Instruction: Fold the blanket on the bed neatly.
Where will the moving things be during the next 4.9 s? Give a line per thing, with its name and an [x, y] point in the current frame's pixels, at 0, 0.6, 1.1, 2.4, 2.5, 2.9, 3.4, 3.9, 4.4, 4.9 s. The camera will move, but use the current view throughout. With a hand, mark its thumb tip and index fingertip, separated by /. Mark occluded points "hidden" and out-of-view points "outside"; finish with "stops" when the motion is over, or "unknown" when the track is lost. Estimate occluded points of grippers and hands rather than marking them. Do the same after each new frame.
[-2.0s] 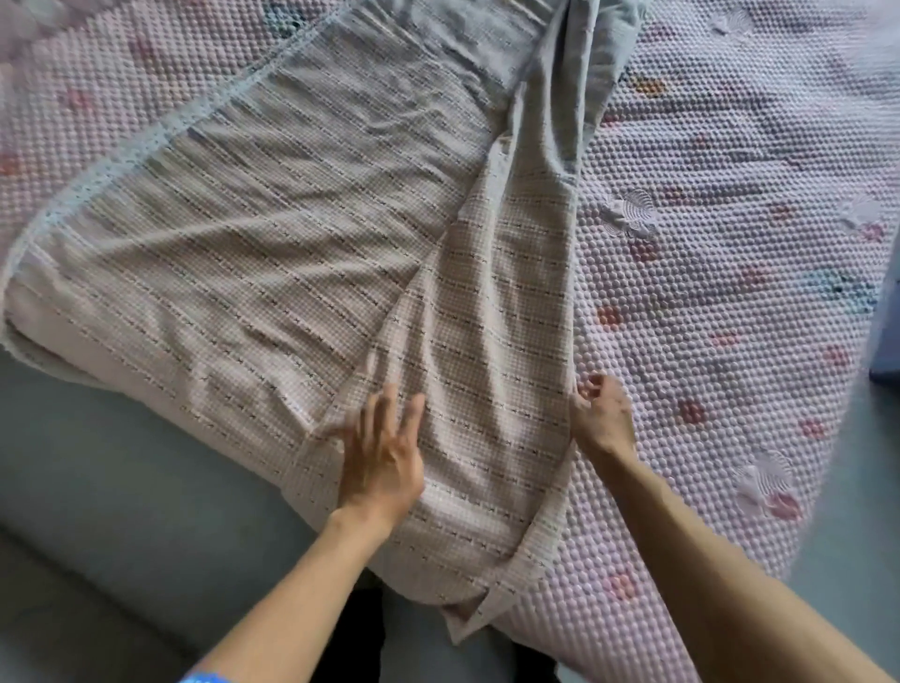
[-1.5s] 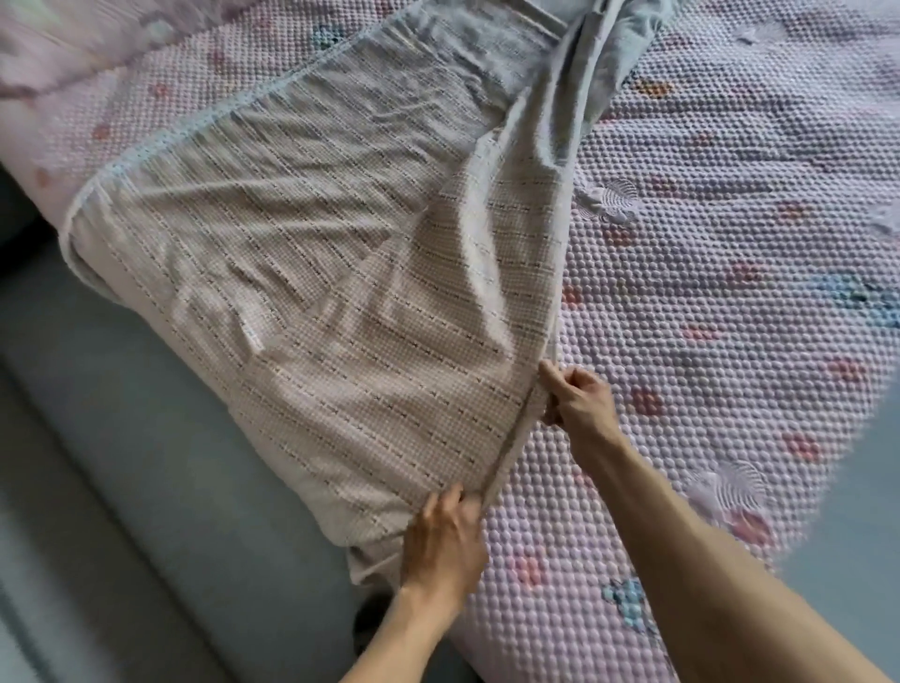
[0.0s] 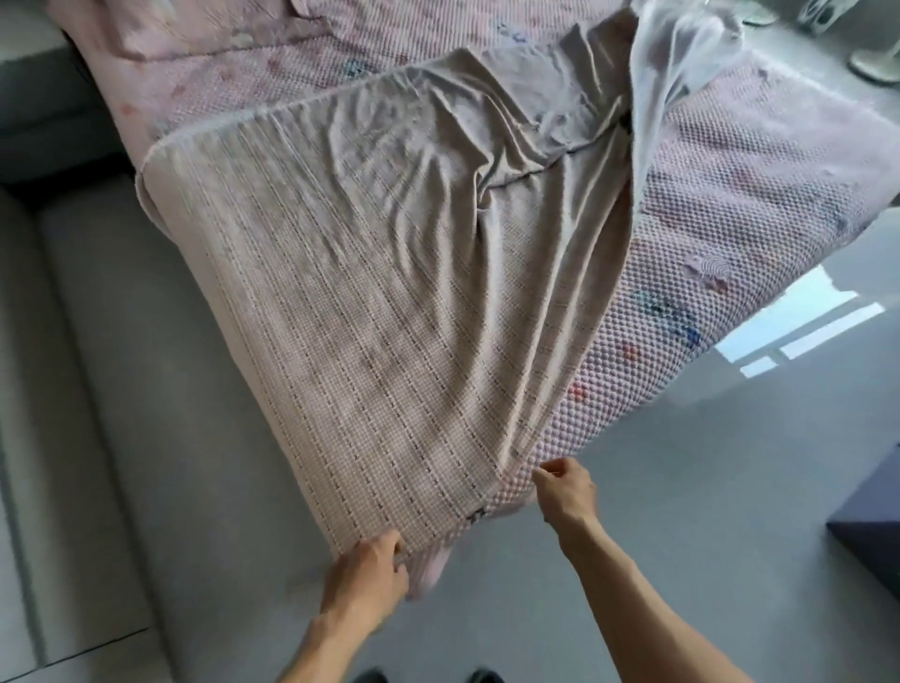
beige striped blanket: [436, 239] [403, 202] [403, 202] [708, 76] [712, 82] [762, 85] [868, 52] outside [673, 132] [673, 132]
left hand: [403, 562]/[399, 555] [810, 163]/[761, 132] outside [878, 137]/[853, 150] [891, 158]/[868, 170] [878, 103]/[846, 125] outside outside outside outside
right hand: [537, 476]/[535, 481] outside outside [826, 79]/[830, 85] [855, 99]/[860, 102] outside outside outside outside outside

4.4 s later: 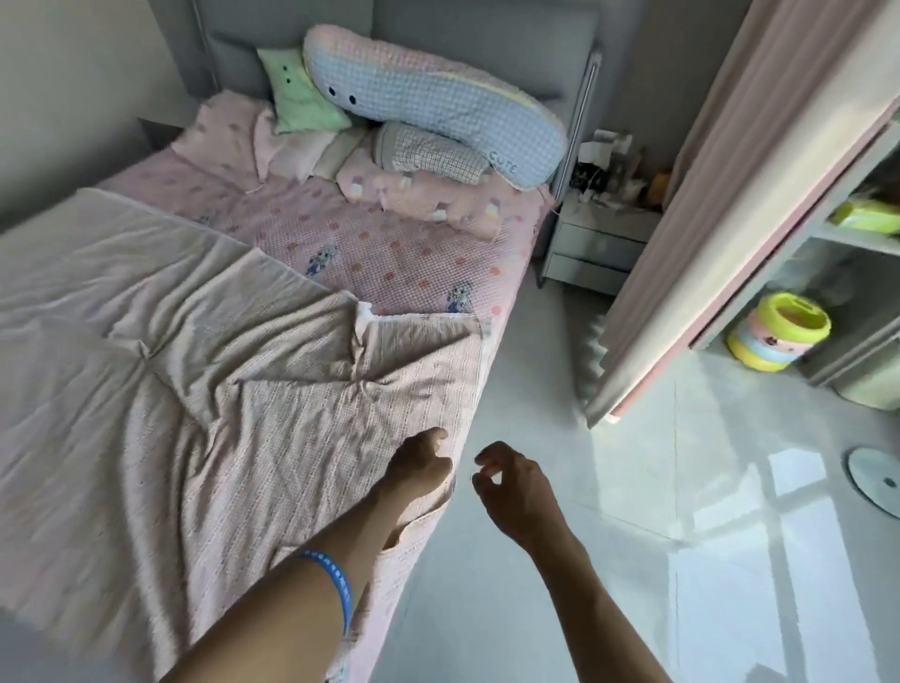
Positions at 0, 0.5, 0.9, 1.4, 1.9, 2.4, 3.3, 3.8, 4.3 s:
beige striped blanket: [176, 408] [176, 408] [176, 408] [341, 384] [343, 358] [397, 350] [352, 358] [270, 467] [263, 503]
left hand: [447, 462]/[444, 434] [461, 361]/[445, 341] [454, 334]/[439, 330] [484, 388]/[458, 371] [482, 398]/[470, 385] [534, 393]/[530, 391] [445, 513]/[431, 515] outside outside
right hand: [481, 473]/[477, 460] [521, 344]/[514, 340] [483, 308]/[478, 306] [453, 319]/[454, 312] [490, 317]/[498, 319] [554, 324]/[562, 326] [472, 471]/[452, 462] [367, 623]/[346, 603] outside

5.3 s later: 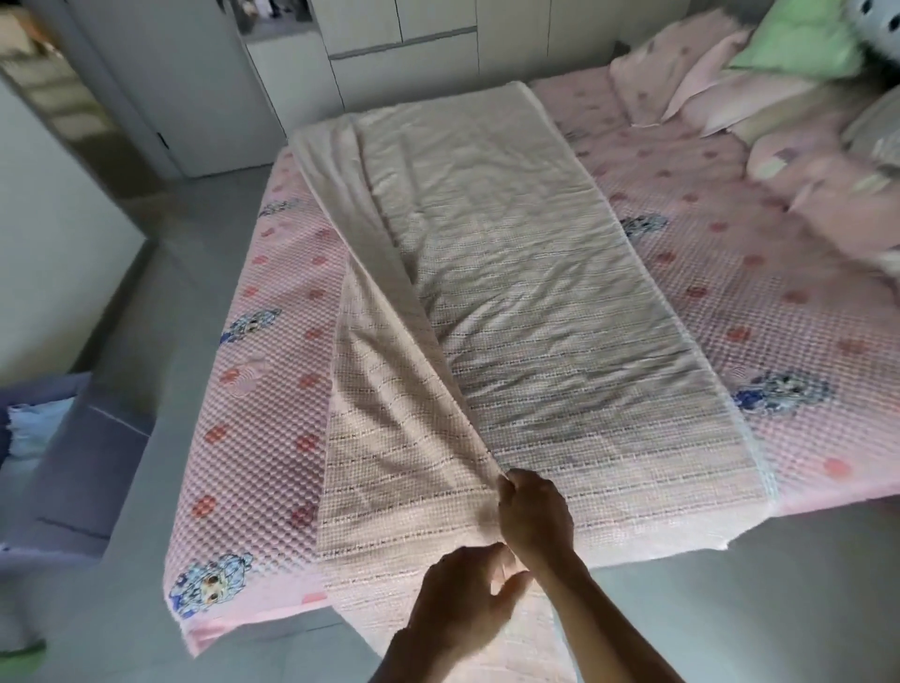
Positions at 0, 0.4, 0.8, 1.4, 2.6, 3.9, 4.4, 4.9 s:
beige striped blanket: [492, 310] [536, 287] [535, 289] [598, 288] [616, 297] [597, 324] [595, 333] [563, 268]
left hand: [519, 559]/[507, 545] [522, 388]/[508, 404] [514, 356]/[510, 349] [614, 327]/[621, 313] [671, 335]/[665, 319] [513, 486]/[517, 515] [542, 564]/[542, 571] [531, 383]/[528, 374]
right hand: [509, 474]/[507, 482] [574, 484]/[585, 503] [572, 494]/[572, 490] [697, 507]/[693, 504] [784, 502]/[796, 509] [745, 426]/[769, 448] [765, 482]/[765, 489] [658, 366]/[658, 348]

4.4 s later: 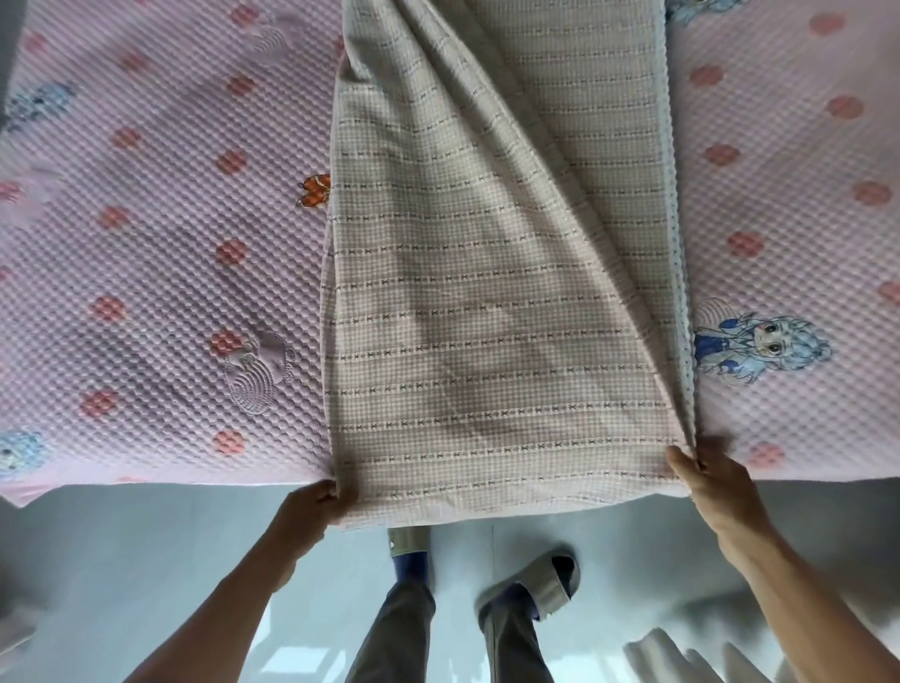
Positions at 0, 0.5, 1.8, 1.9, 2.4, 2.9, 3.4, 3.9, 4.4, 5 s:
beige striped blanket: [499, 211] [474, 72] outside outside outside outside [518, 40] [518, 95] [530, 150] [627, 17]
left hand: [358, 495]/[355, 502] [375, 283]/[379, 265] outside outside outside [508, 184]/[502, 160] [367, 269]/[326, 279] [356, 340]/[356, 376] [365, 407]/[369, 426] [357, 433]/[331, 407]
right hand: [661, 446]/[660, 449] [578, 281]/[591, 250] [617, 109]/[610, 129] [616, 119]/[614, 130] [626, 117]/[622, 130] [673, 116]/[661, 151] [658, 243]/[665, 294] [650, 411]/[654, 422] [658, 423]/[676, 408] [660, 460]/[690, 431]

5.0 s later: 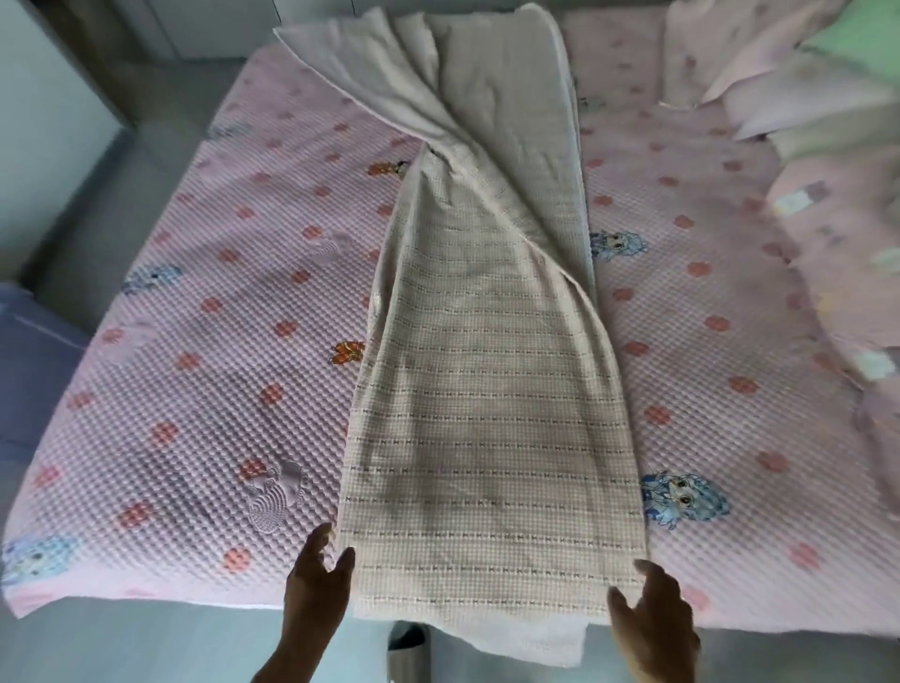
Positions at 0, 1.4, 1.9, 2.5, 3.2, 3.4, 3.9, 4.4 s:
left hand: [352, 543]/[332, 518] outside outside outside outside outside outside outside
right hand: [602, 578]/[627, 552] outside outside outside outside outside outside outside

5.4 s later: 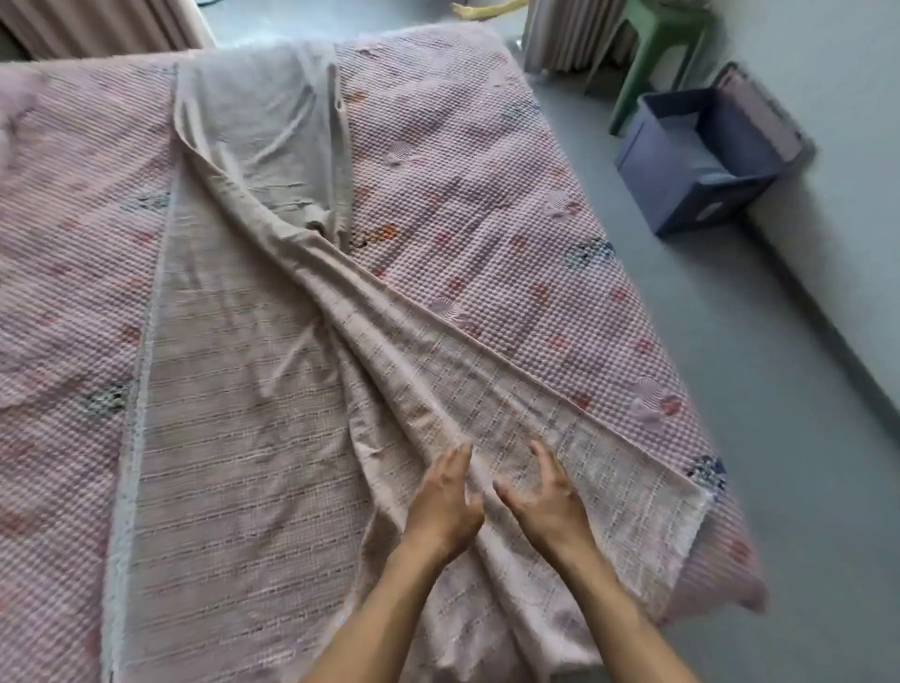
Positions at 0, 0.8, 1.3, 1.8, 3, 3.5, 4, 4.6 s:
beige striped blanket: [309, 338] [354, 395] [331, 392] [309, 399] [303, 409] [302, 416] [305, 416] [319, 411]
left hand: [488, 492]/[474, 439] [519, 519]/[517, 497] [297, 566]/[292, 567] [134, 666]/outside outside outside outside outside
right hand: [493, 477]/[529, 435] [578, 504]/[590, 492] outside [246, 672]/[253, 644] outside [378, 679]/[376, 672] outside [465, 671]/outside

